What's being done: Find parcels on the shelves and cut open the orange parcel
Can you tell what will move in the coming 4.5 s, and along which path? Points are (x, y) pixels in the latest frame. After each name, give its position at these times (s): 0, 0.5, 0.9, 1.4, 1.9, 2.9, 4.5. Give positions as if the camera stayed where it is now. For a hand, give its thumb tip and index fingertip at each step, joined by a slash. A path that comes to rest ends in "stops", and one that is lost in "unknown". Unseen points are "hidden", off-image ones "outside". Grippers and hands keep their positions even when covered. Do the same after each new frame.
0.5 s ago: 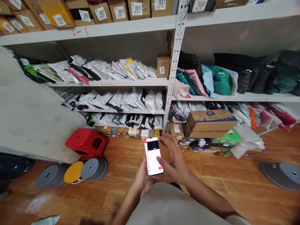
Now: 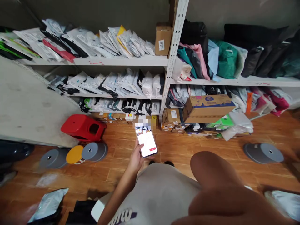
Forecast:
smartphone with lit screen: (146, 140) (148, 140) (151, 142) (149, 142) (148, 140) (147, 139) (148, 134)
left hand: (143, 144)/(140, 135) (141, 141)/(143, 136) (143, 142)/(147, 136) (141, 142)/(146, 136) (140, 139)/(146, 135) (139, 139)/(145, 134) (144, 142)/(145, 132)

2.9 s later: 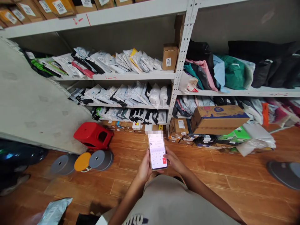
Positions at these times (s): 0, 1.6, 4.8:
smartphone with lit screen: (157, 151) (158, 146) (163, 97)
left hand: (150, 150)/(155, 146) (155, 154)/(155, 143) unknown

